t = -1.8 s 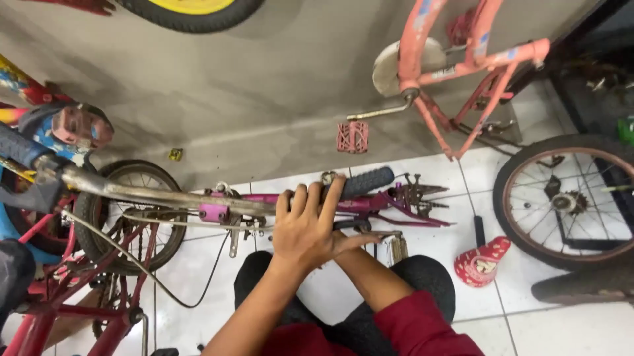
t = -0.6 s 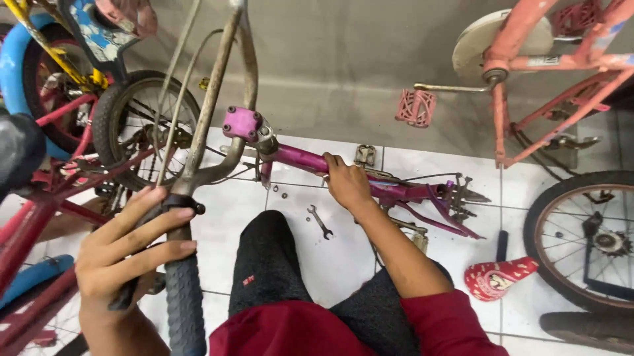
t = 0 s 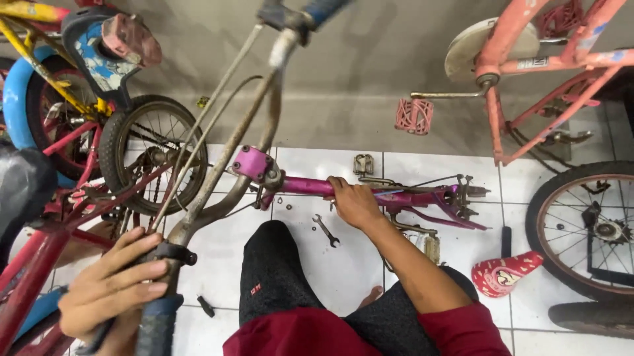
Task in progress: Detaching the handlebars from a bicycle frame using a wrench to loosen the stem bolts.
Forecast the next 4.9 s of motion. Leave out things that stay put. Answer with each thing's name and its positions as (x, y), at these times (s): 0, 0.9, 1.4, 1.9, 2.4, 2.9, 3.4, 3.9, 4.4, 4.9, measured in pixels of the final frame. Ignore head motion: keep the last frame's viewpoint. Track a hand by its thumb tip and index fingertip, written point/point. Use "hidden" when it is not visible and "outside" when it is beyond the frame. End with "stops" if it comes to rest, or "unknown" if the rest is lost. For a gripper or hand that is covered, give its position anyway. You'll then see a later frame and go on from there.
rusty handlebar with blue grips and pink stem clamp: (233, 153) (238, 151) (244, 158) (238, 148) (241, 152) (238, 150) (233, 137) stops
magenta bicycle frame: (381, 198) (371, 189) (363, 183) (365, 190) (354, 190) (361, 194) (360, 192) (364, 199) (374, 195) (372, 195)
silver L-shaped socket wrench: hidden (327, 200) (307, 198) (287, 185) (286, 177) (268, 188) (299, 170) (330, 152) (334, 162) (319, 134)
left hand: (148, 300)/(164, 285) (123, 250)/(125, 216) (225, 184)/(222, 199) (234, 166)/(229, 171) (228, 174)/(231, 158) (230, 172)/(234, 160) (227, 157)/(237, 141) (224, 159)/(240, 146) (221, 155)/(238, 142) (224, 158)/(244, 143)
right hand: (337, 194)/(335, 175) (332, 197)/(330, 180) (305, 190)/(298, 161) (267, 173)/(262, 149) (269, 174)/(274, 141) (268, 169)/(279, 194) (251, 163)/(262, 167) (251, 166)/(259, 156) stops

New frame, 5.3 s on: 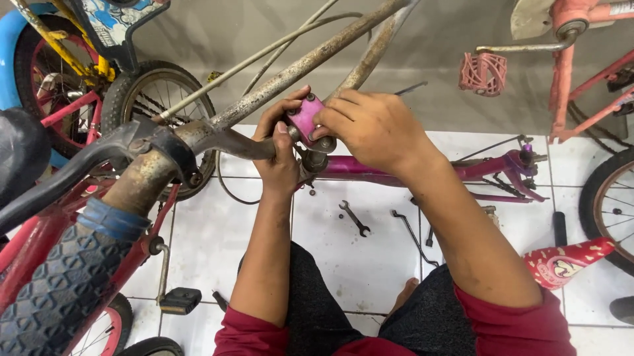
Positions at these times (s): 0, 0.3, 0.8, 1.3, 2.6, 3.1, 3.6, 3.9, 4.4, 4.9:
rusty handlebar with blue grips and pink stem clamp: (289, 84) (286, 84) (297, 85) (297, 94) (296, 85) (304, 96) (302, 102) (299, 106) stops
magenta bicycle frame: (451, 171) (454, 171) (449, 170) (438, 174) (412, 178) (432, 176) (432, 177) (440, 175) (425, 183) (429, 181)
silver L-shaped socket wrench: (408, 90) (414, 93) (383, 159) (355, 221) hidden (398, 78) (391, 68) (334, 125) (353, 213) (368, 281)
left hand: (279, 119)/(301, 104) (278, 120)/(298, 102) (280, 120)/(300, 98) (276, 129)/(293, 108) (278, 124)/(298, 103) (282, 133)/(302, 113) (281, 136)/(299, 117) (280, 139)/(291, 117) (278, 139)/(288, 117) (275, 132)/(296, 129)
right hand: (311, 130)/(322, 120) (310, 129)/(325, 119) (338, 123)/(342, 129) (318, 135)/(325, 165) (310, 128)/(328, 117) (314, 117)/(333, 131) (313, 117)/(339, 135) (335, 98)/(344, 116) (321, 143)/(322, 152) (305, 151)/(316, 170)

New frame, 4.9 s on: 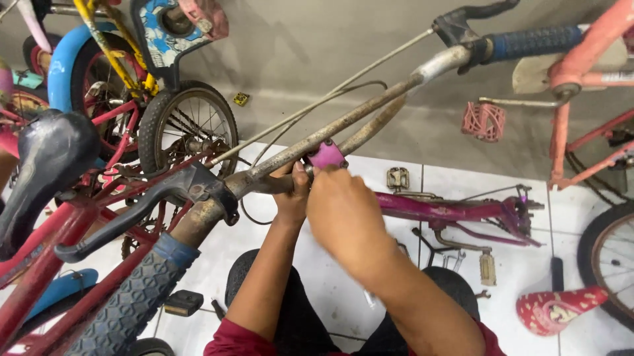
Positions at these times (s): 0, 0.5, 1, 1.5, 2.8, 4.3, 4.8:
rusty handlebar with blue grips and pink stem clamp: (322, 138) (324, 138) (321, 144) (317, 148) (324, 144) (323, 112) (319, 127)
magenta bicycle frame: (431, 211) (431, 206) (429, 201) (427, 204) (439, 207) (457, 212) (450, 192)
silver L-shaped socket wrench: (369, 295) hidden hidden hidden (352, 149) (341, 259) (337, 267)
left hand: (300, 157)/(317, 155) (301, 157)/(315, 166) (298, 166)/(319, 149) (306, 158)/(318, 156) (306, 156)/(322, 160) (310, 150)/(326, 129) (300, 157)/(308, 147)
right hand: (323, 175)/(331, 192) (335, 174)/(345, 164) (333, 180)/(341, 174) (328, 183)/(335, 172) (345, 155)/(347, 150) (334, 172)/(337, 175) (331, 174)/(333, 181)

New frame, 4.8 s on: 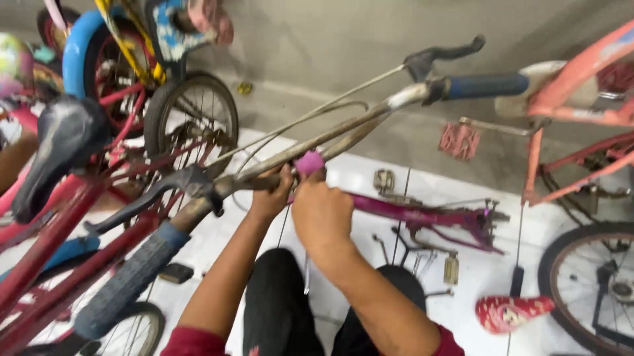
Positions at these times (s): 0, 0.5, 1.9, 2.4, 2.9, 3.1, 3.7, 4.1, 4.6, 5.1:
rusty handlebar with blue grips and pink stem clamp: (307, 146) (301, 161) (310, 167) (306, 165) stops
magenta bicycle frame: (411, 215) (369, 196) (370, 197) (365, 194) (366, 205) (374, 206) (391, 204) (406, 209) (379, 208) (377, 213)
silver L-shaped socket wrench: (306, 269) (308, 204) (314, 198) (302, 274) (287, 284) (282, 288) (346, 215) (384, 172) (323, 184) hidden
left hand: (287, 170)/(296, 163) (277, 169)/(295, 154) (279, 168)/(300, 157) (274, 168)/(296, 155) (273, 169)/(294, 157) (278, 171)/(297, 157) (281, 170)/(298, 155) (287, 174)/(299, 157) (278, 179)/(299, 154) (285, 172)/(299, 154)
right hand: (309, 192)/(312, 196) (297, 217)/(303, 228) (309, 201)/(313, 198) (300, 183)/(304, 194) (296, 187)/(309, 195) (298, 187)/(309, 193) (310, 184)/(311, 172) (305, 184)/(318, 178) (313, 187)/(318, 192) (303, 184)/(316, 189)

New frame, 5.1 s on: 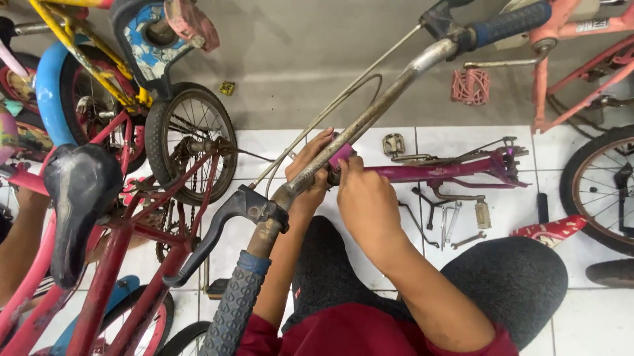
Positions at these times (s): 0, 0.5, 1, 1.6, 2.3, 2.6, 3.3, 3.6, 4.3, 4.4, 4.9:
magenta bicycle frame: (431, 172) (427, 171) (436, 162) (475, 152) (424, 161) (414, 167) (417, 177) (417, 174) (406, 164) (404, 166) (429, 161)
silver L-shaped socket wrench: hidden hidden hidden hidden (350, 230) (339, 244) (358, 248) (351, 255) (406, 105) (406, 105) (421, 244)
right hand: (341, 164)/(352, 166) (337, 168)/(347, 167) (353, 161)/(341, 154) (345, 156)/(337, 155) (344, 158)/(343, 178) (335, 166)/(349, 179) (333, 162)/(347, 165) (339, 169)/(343, 175) (339, 159)/(344, 145) (339, 163)/(346, 150) (348, 157)/(355, 162)

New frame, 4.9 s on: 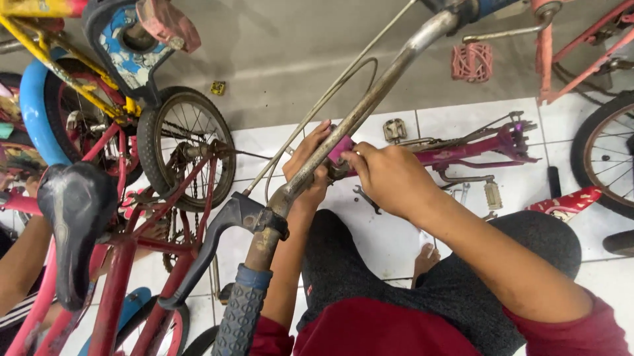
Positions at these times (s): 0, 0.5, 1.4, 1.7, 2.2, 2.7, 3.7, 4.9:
magenta bicycle frame: (436, 156) (426, 159) (420, 165) (423, 167) (420, 164) (437, 161) (441, 161) (454, 156)
silver L-shaped socket wrench: (434, 242) (385, 237) (350, 267) (372, 213) (416, 103) (414, 243) (353, 267) hidden
left hand: (324, 164)/(330, 132) (321, 156)/(327, 135) (317, 162)/(327, 138) (320, 158)/(327, 137) (328, 164)/(332, 138) (325, 161)/(330, 137) (329, 160)/(330, 133) (326, 149)/(337, 123)
right hand: (351, 157)/(358, 161) (347, 156)/(353, 162) (334, 169)/(342, 182) (341, 167)/(354, 167) (341, 161)/(343, 149) (344, 157)/(351, 166) (323, 168)/(338, 180) (354, 148)/(364, 152)

